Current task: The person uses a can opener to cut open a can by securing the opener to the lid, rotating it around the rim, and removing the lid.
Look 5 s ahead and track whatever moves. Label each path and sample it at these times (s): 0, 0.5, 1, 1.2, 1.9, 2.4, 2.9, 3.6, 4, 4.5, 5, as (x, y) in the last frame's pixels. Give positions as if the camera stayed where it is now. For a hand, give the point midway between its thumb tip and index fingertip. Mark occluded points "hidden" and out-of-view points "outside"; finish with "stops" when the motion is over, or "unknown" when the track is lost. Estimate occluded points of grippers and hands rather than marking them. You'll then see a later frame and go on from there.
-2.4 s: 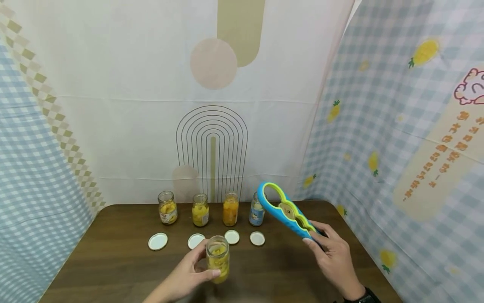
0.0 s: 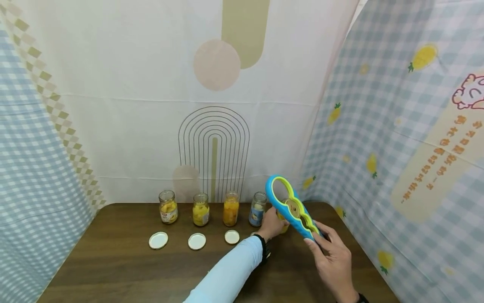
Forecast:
blue and green jar opener: (293, 208) (290, 209) (288, 208) (287, 207) (282, 207) (278, 208) (257, 224) (246, 235) (250, 230) (294, 203) (307, 202)
gold jar lid with white inside: (293, 208) (291, 209) (290, 208) (289, 207) (284, 207) (279, 208) (258, 224) (248, 236) (247, 234) (220, 240) (210, 245)
right hand: (309, 234) (306, 235) (305, 234) (305, 232) (300, 232) (294, 232) (280, 245) (272, 254) (277, 249) (310, 229) (323, 228)

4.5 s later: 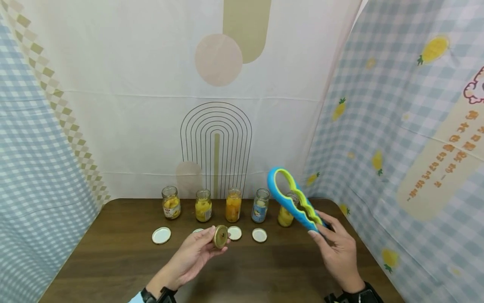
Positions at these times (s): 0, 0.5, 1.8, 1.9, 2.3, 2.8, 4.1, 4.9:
blue and green jar opener: (296, 200) (310, 199) (310, 198) (311, 198) (313, 200) (314, 199) (318, 203) (324, 207)
gold jar lid with white inside: (220, 237) (211, 240) hidden hidden (293, 242) (292, 241) (287, 237) (287, 237)
left hand: (223, 228) (216, 232) (292, 261) (294, 257) (295, 243) (296, 241) (252, 262) (216, 255)
right hand: (312, 227) (325, 226) (325, 225) (325, 225) (327, 227) (328, 226) (330, 230) (335, 231)

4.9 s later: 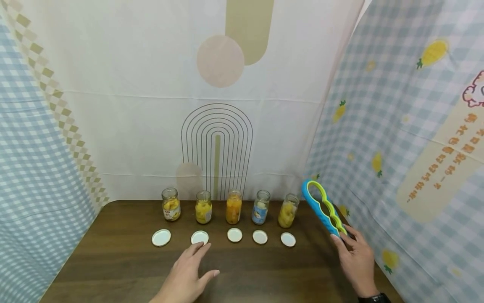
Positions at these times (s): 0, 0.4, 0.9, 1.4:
blue and green jar opener: (324, 209) (324, 221) (313, 222) (309, 222)
right hand: (336, 233) (333, 238) (321, 239) (316, 241)

